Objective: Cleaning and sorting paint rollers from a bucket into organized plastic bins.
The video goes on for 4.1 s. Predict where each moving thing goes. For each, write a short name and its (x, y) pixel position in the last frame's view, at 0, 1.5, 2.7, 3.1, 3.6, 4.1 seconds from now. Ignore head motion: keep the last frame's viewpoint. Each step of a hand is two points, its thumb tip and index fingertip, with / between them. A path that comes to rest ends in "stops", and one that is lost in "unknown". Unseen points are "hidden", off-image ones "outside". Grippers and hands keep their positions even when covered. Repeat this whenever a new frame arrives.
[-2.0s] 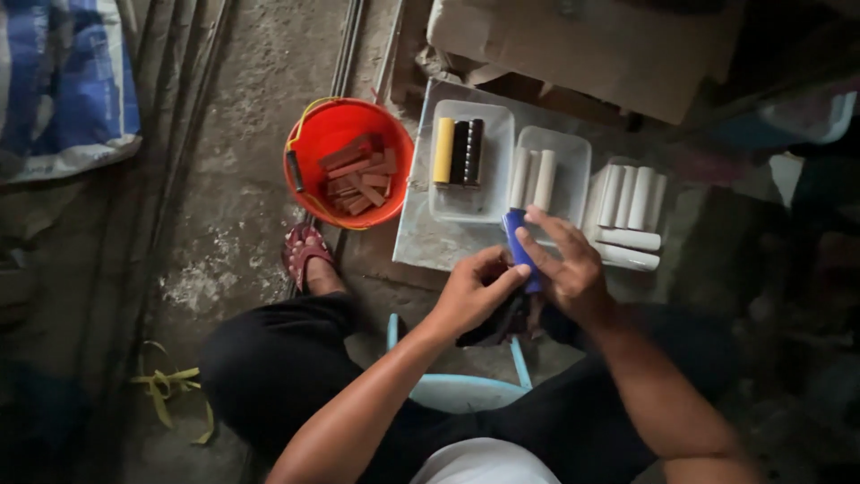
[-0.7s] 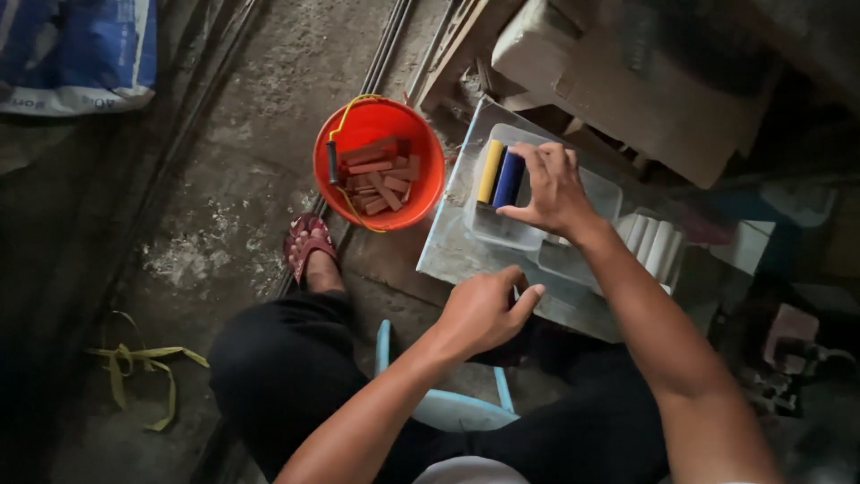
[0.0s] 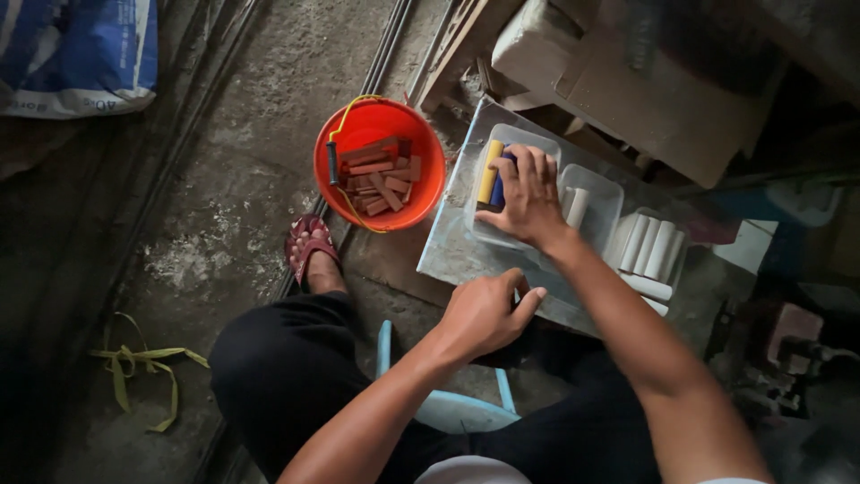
black cloth: (511, 342) (527, 312) (492, 373) (526, 339) (584, 322) (559, 319)
white patterned roller-shaped piece: hidden hidden hidden (393, 141) (577, 290) (517, 287)
left hand: (539, 286)/(522, 295) (521, 283)/(508, 275) (378, 193)/(373, 193) (371, 135)/(377, 126) (544, 271)/(546, 258) (501, 227)/(543, 221)
right hand: (481, 220)/(495, 166) (506, 330)/(514, 266) (508, 373)/(470, 347) (531, 353)/(511, 304) (584, 299)/(579, 267) (552, 341)/(573, 290)

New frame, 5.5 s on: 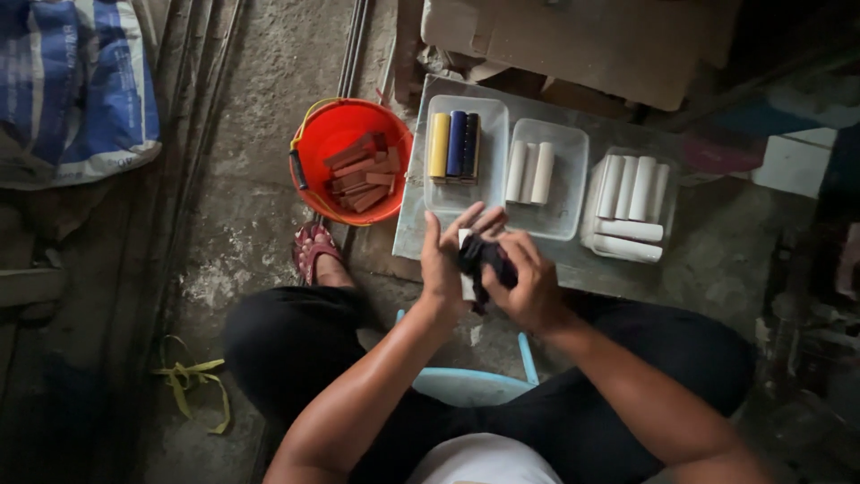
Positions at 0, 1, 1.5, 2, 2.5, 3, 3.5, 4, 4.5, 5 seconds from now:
black cloth: (484, 262) (492, 259) (517, 253) (529, 279) (528, 298) (522, 292) (520, 290) stops
white patterned roller-shaped piece: (466, 265) (467, 254) (517, 231) (566, 209) (487, 145) (459, 139) stops
left hand: (425, 209)/(486, 202) (436, 206)/(483, 195) (474, 221)/(494, 216) (530, 275)/(533, 263) (518, 303)/(509, 296) (512, 304)/(509, 289) (509, 304)/(502, 293) (508, 304)/(500, 288) stops
right hand: (480, 265)/(490, 246) (480, 272)/(463, 260) (525, 229)/(517, 222) (581, 201)/(572, 197) (485, 155)/(486, 149) (455, 165)/(458, 157) (441, 172)/(451, 158) (432, 178)/(441, 155) (430, 179)/(442, 147) (477, 193)/(467, 178)

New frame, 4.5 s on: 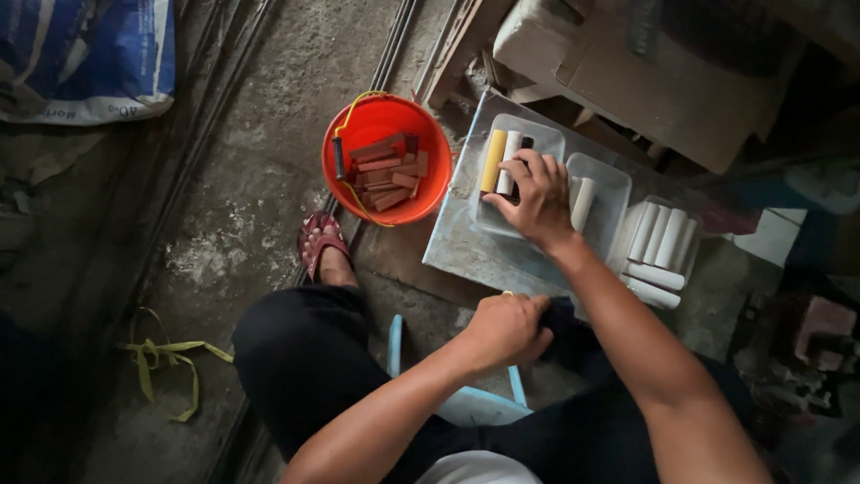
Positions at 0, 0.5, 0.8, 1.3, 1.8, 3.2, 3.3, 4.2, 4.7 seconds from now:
black cloth: (558, 320) (550, 325) (545, 322) (536, 312) (503, 353) (511, 351) (516, 344) (586, 270) (559, 283)
plain white roller-shaped piece: hidden hidden hidden hidden hidden (426, 116) (443, 139) (517, 266) (521, 273)
plain white roller-shaped piece: hidden hidden hidden hidden hidden (437, 121) (459, 144) (519, 241) (514, 265)
left hand: (548, 334)/(539, 315) (542, 336)/(531, 312) (537, 330)/(525, 308) (528, 312)/(517, 297) (448, 264)/(442, 252) (434, 140)/(430, 119) (460, 168)/(454, 139) (512, 251)/(527, 251) (514, 260)/(525, 252)
right hand: (485, 198)/(505, 169) (533, 221)/(526, 204) (520, 219)/(509, 202) (536, 291)/(532, 246) (499, 353)/(477, 329) (535, 348)/(497, 332) (530, 340)/(498, 319) (601, 263)/(591, 232) (530, 305)/(549, 249)

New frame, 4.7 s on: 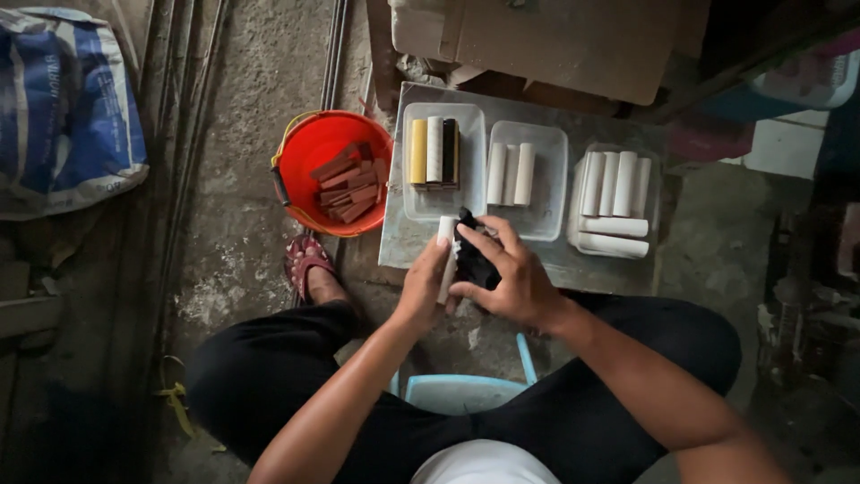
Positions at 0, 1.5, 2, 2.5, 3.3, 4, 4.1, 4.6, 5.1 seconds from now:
black cloth: (476, 258) (555, 235) (550, 240) (524, 244) (461, 264) (452, 281) (467, 258) stops
plain white roller-shaped piece: (446, 255) (535, 236) (528, 236) (505, 247) (438, 250) (455, 253) (442, 278) stops
left hand: (441, 244)/(458, 233) (451, 259)/(450, 239) (445, 246)/(453, 241) (472, 243)/(479, 246) (383, 236)/(452, 207) (393, 241)/(473, 224) (385, 245)/(468, 225) (393, 241)/(471, 228) (401, 244)/(469, 230)
right hand: (452, 286)/(459, 227) (522, 266)/(538, 183) (516, 273)/(531, 191) (491, 287)/(512, 193) (456, 258)/(452, 234) (445, 277)/(450, 263) (464, 250)/(468, 241) (471, 245)/(478, 238) (464, 252)/(474, 245)

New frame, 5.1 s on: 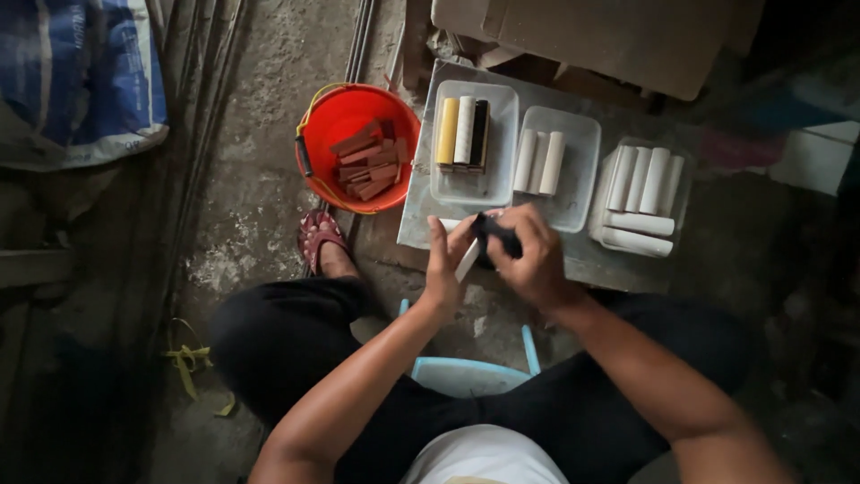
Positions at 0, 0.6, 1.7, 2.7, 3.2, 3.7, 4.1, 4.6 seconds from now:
black cloth: (494, 238) (503, 227) (503, 232) (514, 224) (502, 232) (534, 219) (530, 225) (509, 284)
plain white roller-shaped piece: (469, 257) (474, 256) (472, 259) (473, 256) (473, 254) (466, 243) (477, 248) (482, 219)
left hand: (427, 221)/(495, 212) (433, 219)/(500, 213) (425, 215)/(503, 208) (429, 217)/(502, 219) (430, 219)/(494, 222) (410, 201)/(501, 200) (429, 208)/(506, 215) (513, 233)/(506, 240)
right hand: (488, 234)/(499, 228) (502, 218)/(511, 217) (502, 224)/(513, 218) (512, 218)/(515, 199) (502, 223)/(504, 212) (545, 203)/(540, 176) (506, 242)/(496, 225) (495, 246)/(494, 239)

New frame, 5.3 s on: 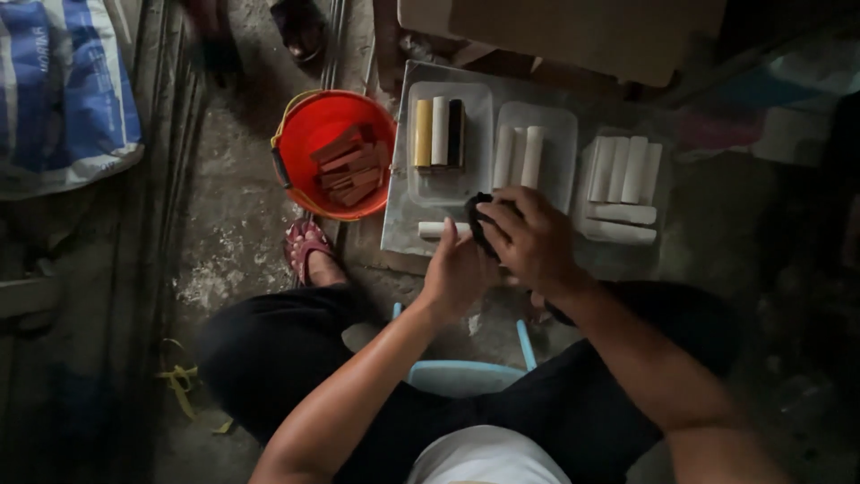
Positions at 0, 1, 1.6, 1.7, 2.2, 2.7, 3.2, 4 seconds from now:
black cloth: (481, 222) (515, 292) (506, 303) (505, 303) (506, 302) (507, 300) (511, 282) (498, 287)
plain white roller-shaped piece: hidden (498, 247) (562, 150) (536, 145) (507, 155) stops
left hand: (448, 216)/(508, 217) (533, 301)/(512, 229) (533, 315)/(532, 280) (533, 313)/(532, 281) (530, 304)/(529, 275) (534, 308)/(525, 280) (482, 245)/(501, 257) (453, 233)/(454, 228)
right hand: (482, 219)/(481, 207) (497, 252)/(496, 242) (580, 148)/(576, 138) (545, 163)/(543, 152) (505, 186)/(504, 168) (497, 188)/(501, 171) (509, 304)/(505, 249) (497, 310)/(494, 261)

